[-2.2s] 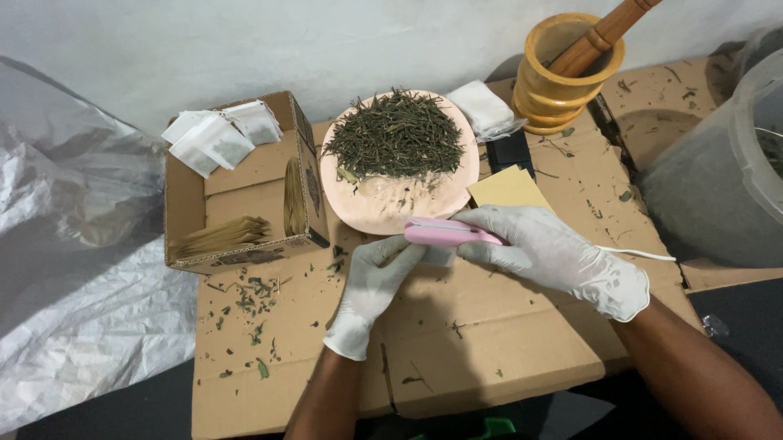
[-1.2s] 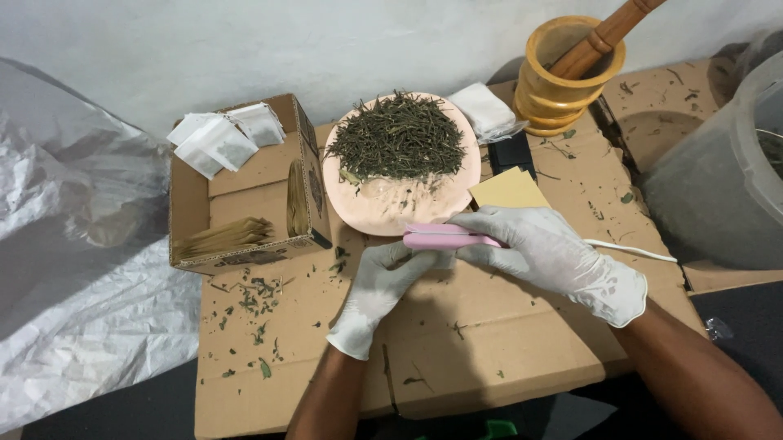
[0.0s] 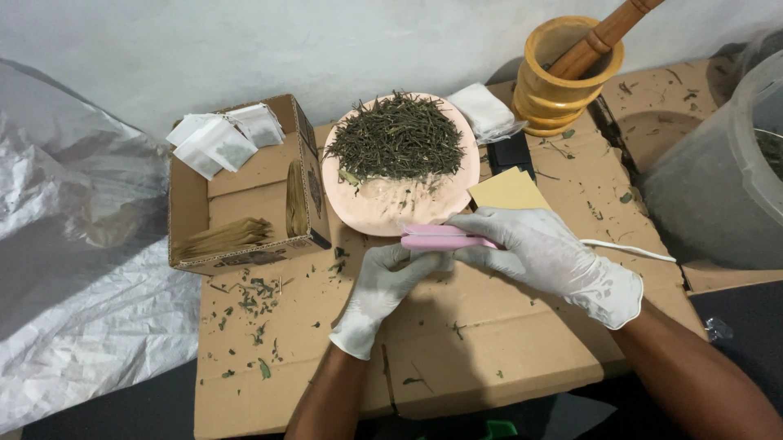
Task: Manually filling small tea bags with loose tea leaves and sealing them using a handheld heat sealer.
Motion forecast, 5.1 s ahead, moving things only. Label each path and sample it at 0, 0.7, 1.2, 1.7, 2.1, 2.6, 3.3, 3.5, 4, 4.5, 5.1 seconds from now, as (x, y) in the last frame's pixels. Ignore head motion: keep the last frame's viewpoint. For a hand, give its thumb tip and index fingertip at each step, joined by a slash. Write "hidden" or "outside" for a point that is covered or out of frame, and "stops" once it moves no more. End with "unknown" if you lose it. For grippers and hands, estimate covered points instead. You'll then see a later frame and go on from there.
left hand: (450, 260)/(451, 251) (445, 256)/(447, 250) (447, 254)/(448, 245) (441, 256)/(441, 240) (439, 252)/(440, 239) (442, 250)/(432, 263) (441, 250)/(429, 261) (444, 248)/(432, 259) (443, 249)/(423, 268) stops
right hand: (460, 250)/(449, 222) (462, 248)/(446, 219) (459, 246)/(441, 214) (460, 246)/(446, 215) (457, 243)/(445, 213) (450, 246)/(443, 219) (450, 245)/(440, 224) (450, 247)/(440, 226) (451, 250)/(442, 230) (449, 250)/(440, 232) (451, 248)/(443, 237)

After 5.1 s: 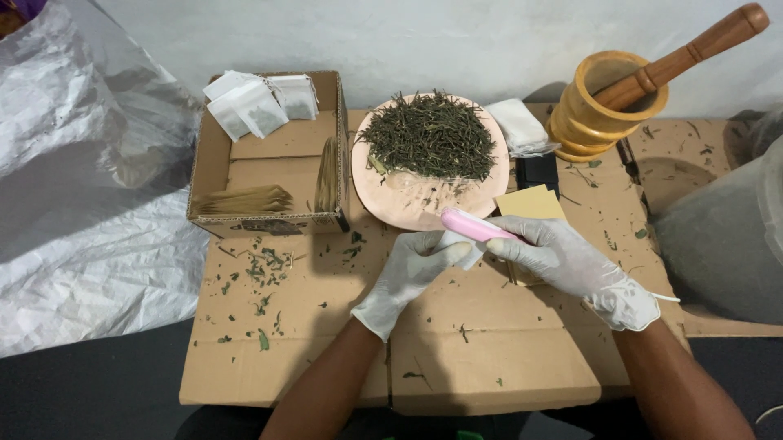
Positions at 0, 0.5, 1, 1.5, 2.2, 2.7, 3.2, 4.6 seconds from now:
left hand: (473, 248)/(448, 266) (482, 246)/(454, 262) (471, 249)/(442, 266) (476, 247)/(466, 259) (468, 249)/(466, 254) (471, 249)/(470, 250) (473, 248)/(474, 251) (475, 245)/(468, 256)
right hand: (482, 250)/(472, 239) (483, 250)/(473, 243) (488, 244)/(474, 233) (487, 246)/(473, 236) (487, 247)/(474, 241) (487, 244)/(474, 236) (487, 247)/(474, 238) (483, 246)/(478, 220)

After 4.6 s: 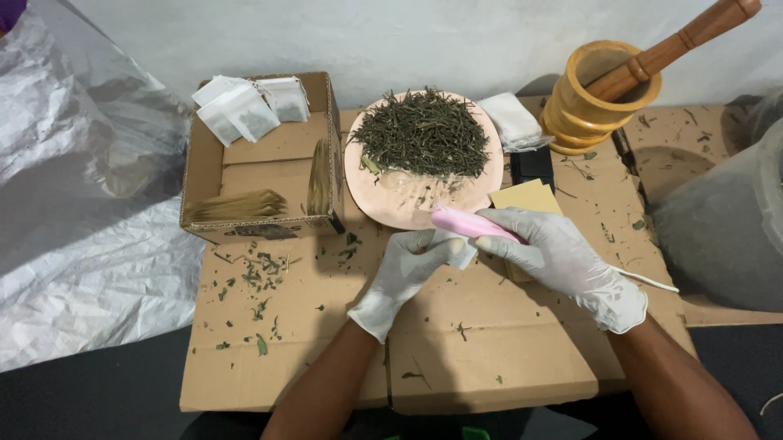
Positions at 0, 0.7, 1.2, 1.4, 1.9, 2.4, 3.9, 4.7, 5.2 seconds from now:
pink handheld heat sealer: (493, 231) (490, 230) (491, 230) (491, 230) (494, 231) (525, 216) (606, 219) (612, 224) (612, 224)
white filled tea bag: (456, 249) (454, 248) (455, 249) (455, 248) (457, 248) (447, 228) (438, 222) stops
brown paper envelope: (526, 200) (526, 200) (526, 200) (526, 200) (526, 200) (526, 200) (526, 200) (536, 228) (539, 233)
left hand: (468, 243)/(462, 254) (470, 242)/(465, 250) (472, 239)/(463, 251) (471, 239)/(459, 254) (476, 240)/(471, 245) (455, 234)/(454, 235) (441, 228)/(446, 233) (441, 228)/(443, 222) (438, 227)/(446, 224)
right hand: (477, 243)/(472, 217) (476, 240)/(470, 213) (477, 239)/(471, 212) (475, 241)/(469, 213) (479, 244)/(474, 215) (507, 225)/(505, 198) (582, 223)/(618, 207) (541, 277)/(537, 210) (555, 272)/(538, 238)

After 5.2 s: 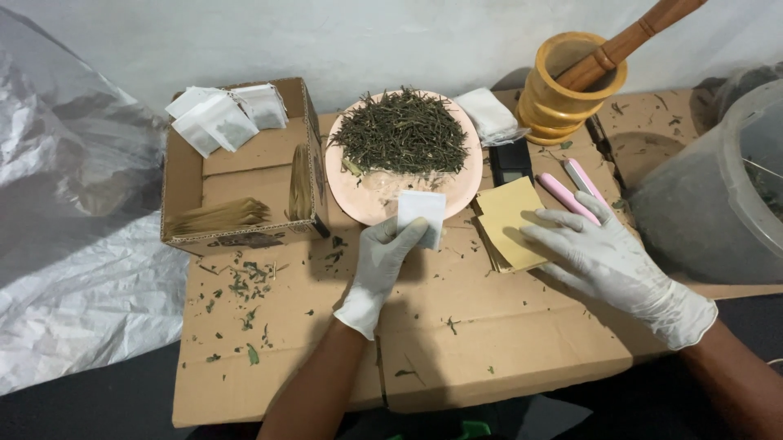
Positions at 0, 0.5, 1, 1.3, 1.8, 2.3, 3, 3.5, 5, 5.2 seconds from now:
white filled tea bag: (421, 219) (428, 228) (439, 237) (441, 237) (433, 239) (433, 237) (478, 187) (463, 214) (477, 273) (478, 275)
brown paper envelope: (517, 224) (528, 183) (455, 236) (456, 240) (450, 253) (452, 255) (427, 250) (422, 234) (446, 248) (451, 252)
left hand: (422, 224)/(430, 221) (429, 235)/(433, 219) (442, 246)/(441, 235) (443, 248)/(444, 242) (433, 242)/(431, 255) (439, 249)/(438, 236) (360, 208)/(416, 228) (371, 209)/(432, 216) (438, 239)/(426, 253) (440, 242)/(427, 253)
right hand: (538, 261)/(519, 229) (557, 178)/(567, 184) (468, 229)/(468, 228) (455, 211)/(446, 140) (428, 234)/(399, 182) (447, 226)/(416, 203) (494, 213)/(483, 183) (477, 228)/(467, 223) (442, 255)/(462, 270) (455, 254)/(475, 260)

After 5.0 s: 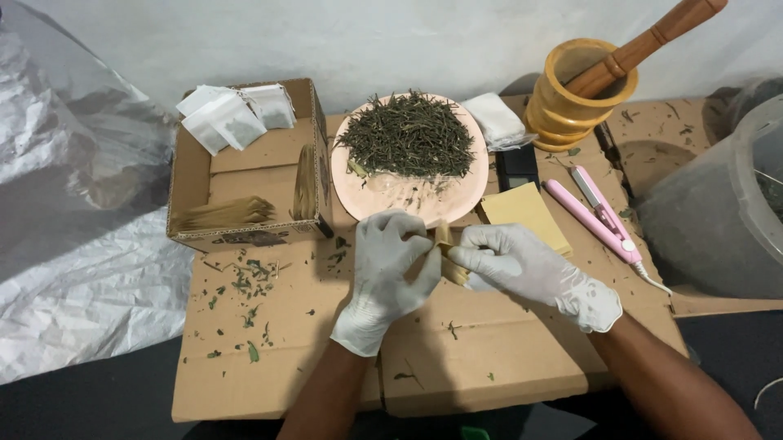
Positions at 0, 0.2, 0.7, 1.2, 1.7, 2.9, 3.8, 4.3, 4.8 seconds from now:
white filled tea bag: (480, 279) (481, 280) (494, 266) (506, 252) hidden (489, 221) (474, 218) (467, 221) (462, 229)
brown paper envelope: (449, 253) (453, 257) (464, 259) (466, 247) (472, 254) (464, 250) (446, 238) stops
left hand: (441, 243)/(428, 257) (443, 246)/(430, 257) (462, 257)/(443, 259) (459, 283)/(473, 207) (474, 287)/(483, 217) (499, 295)/(454, 200) (463, 263)/(434, 199) (457, 256)/(437, 197) (456, 255)/(441, 202)
right hand: (445, 260)/(465, 276) (458, 259)/(478, 265) (468, 268)/(483, 258) (497, 258)/(487, 256) (498, 251)/(483, 228) (490, 215)/(483, 190) (484, 217)/(484, 206) (465, 233)/(458, 227) (470, 251)/(453, 238)

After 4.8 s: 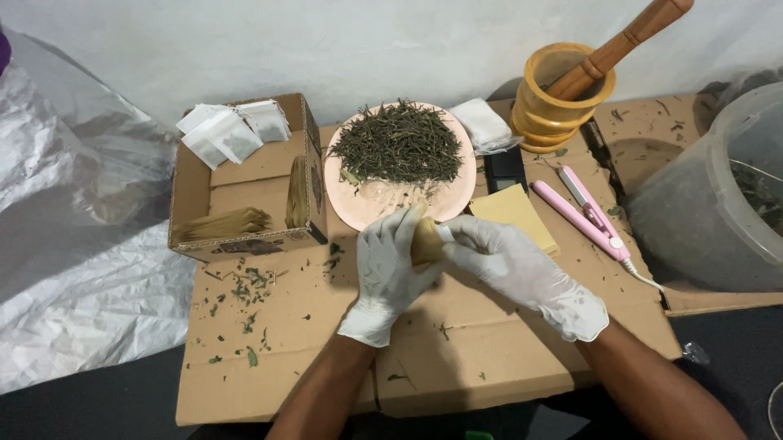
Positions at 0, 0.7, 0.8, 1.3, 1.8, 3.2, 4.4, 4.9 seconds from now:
brown paper envelope: (426, 242) (431, 242) (425, 234) (434, 235) (429, 251) (415, 239) (412, 233) (436, 228)
left hand: (444, 258)/(423, 207) (449, 264)/(430, 209) (442, 255)/(397, 197) (396, 230)/(415, 249) (435, 256)/(441, 256) (401, 229)/(409, 220) (395, 232)/(406, 217) (431, 243)/(441, 217)
right hand: (453, 253)/(436, 241) (431, 247)/(430, 246) (442, 239)/(442, 236) (455, 240)/(441, 233) (447, 267)/(426, 268) (461, 249)/(470, 202) (454, 236)/(464, 199) (412, 256)/(410, 255)

